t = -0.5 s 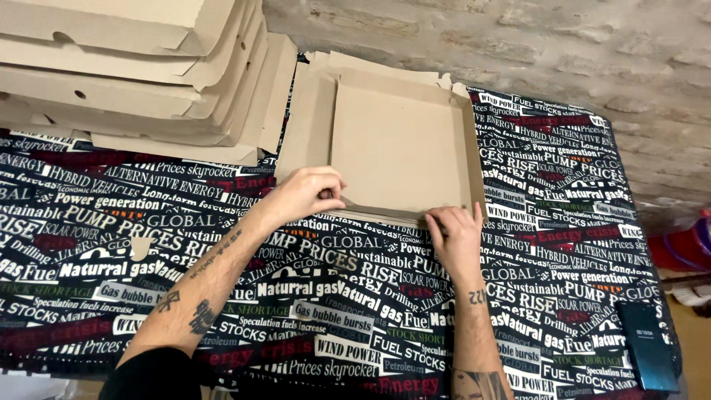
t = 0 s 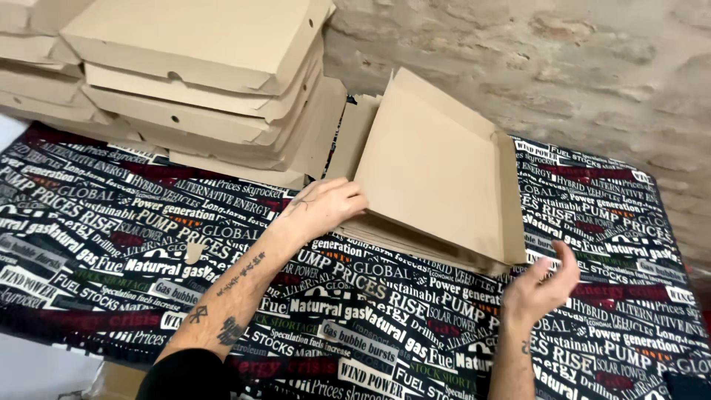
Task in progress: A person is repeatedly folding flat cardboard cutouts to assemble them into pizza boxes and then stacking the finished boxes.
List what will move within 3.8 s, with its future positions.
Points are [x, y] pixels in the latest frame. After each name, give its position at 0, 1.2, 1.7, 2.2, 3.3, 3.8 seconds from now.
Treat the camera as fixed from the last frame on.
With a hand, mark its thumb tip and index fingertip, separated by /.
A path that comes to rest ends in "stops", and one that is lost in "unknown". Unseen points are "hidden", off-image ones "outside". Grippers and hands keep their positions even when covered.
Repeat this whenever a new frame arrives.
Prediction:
folded cardboard pizza box tray: [439, 172] outside [245, 60] stops
flat cardboard box cutout: [353, 139] [353, 139] [353, 139] [415, 168] [418, 159] [420, 161]
left hand: [361, 214]/[360, 209] [103, 31]/outside [326, 229]/[331, 207] [333, 212]/[334, 202] [340, 188]/[344, 184] [346, 198]/[349, 196]
right hand: [531, 252]/[541, 240] [438, 251]/[442, 235] [437, 257]/[445, 240] [422, 225]/[417, 212] [423, 215]/[418, 207] [415, 219]/[411, 214]

